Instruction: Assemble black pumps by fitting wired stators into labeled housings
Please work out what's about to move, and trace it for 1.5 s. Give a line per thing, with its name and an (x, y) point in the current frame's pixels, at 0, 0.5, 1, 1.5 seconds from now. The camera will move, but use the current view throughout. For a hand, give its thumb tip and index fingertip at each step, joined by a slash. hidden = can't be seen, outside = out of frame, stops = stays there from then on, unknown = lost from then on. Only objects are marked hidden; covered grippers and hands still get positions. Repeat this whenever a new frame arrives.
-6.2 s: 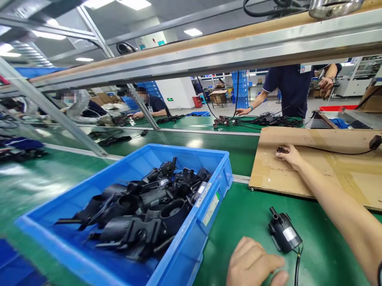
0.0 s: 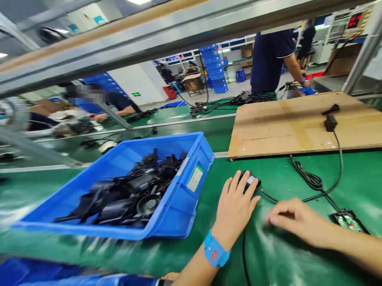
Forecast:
black labeled pump with cable and control box: (235, 200) (225, 196) stops
black pump housing with white label: (251, 183) (241, 176) (242, 175) (246, 179)
left hand: (257, 195)/(258, 180) (256, 188)/(258, 185) (262, 191)/(261, 185) (317, 253)/(302, 214)
right hand: (269, 218)/(266, 221) (328, 129)/(333, 133) (359, 263)/(329, 241) (368, 247)/(353, 233)

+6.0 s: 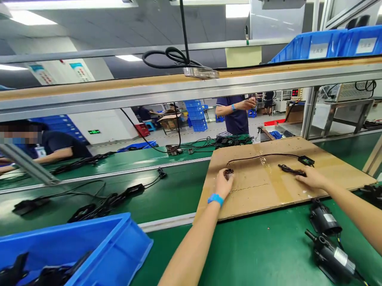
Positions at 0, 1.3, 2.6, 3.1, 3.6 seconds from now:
wired stator with cable and control box: (228, 173) outside hidden hidden outside
left hand: (234, 171)/(231, 168) outside outside outside outside
right hand: (295, 175)/(296, 171) outside unknown

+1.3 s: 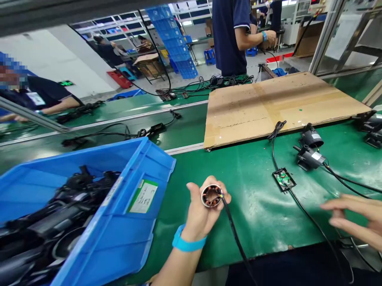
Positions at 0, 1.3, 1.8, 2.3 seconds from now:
wired stator with cable and control box: (211, 196) hidden hidden (251, 203)
left hand: (189, 183)/(216, 190) (247, 196)/(248, 175) outside outside

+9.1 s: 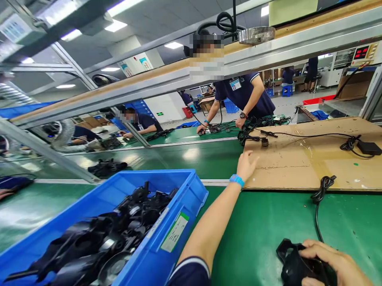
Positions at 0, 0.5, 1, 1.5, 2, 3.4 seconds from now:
wired stator with cable and control box: (264, 142) (264, 140) (276, 191) (276, 258) (288, 271) (251, 140)
left hand: (257, 159)/(252, 153) (269, 140)/(266, 139) (287, 199)/(267, 179) (308, 283)/(271, 238) (290, 269)/(285, 245) (270, 198)/(269, 194)

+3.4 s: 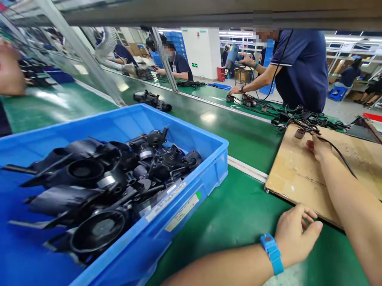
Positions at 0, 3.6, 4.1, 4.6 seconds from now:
left hand: (320, 228)/(317, 220) outside outside outside

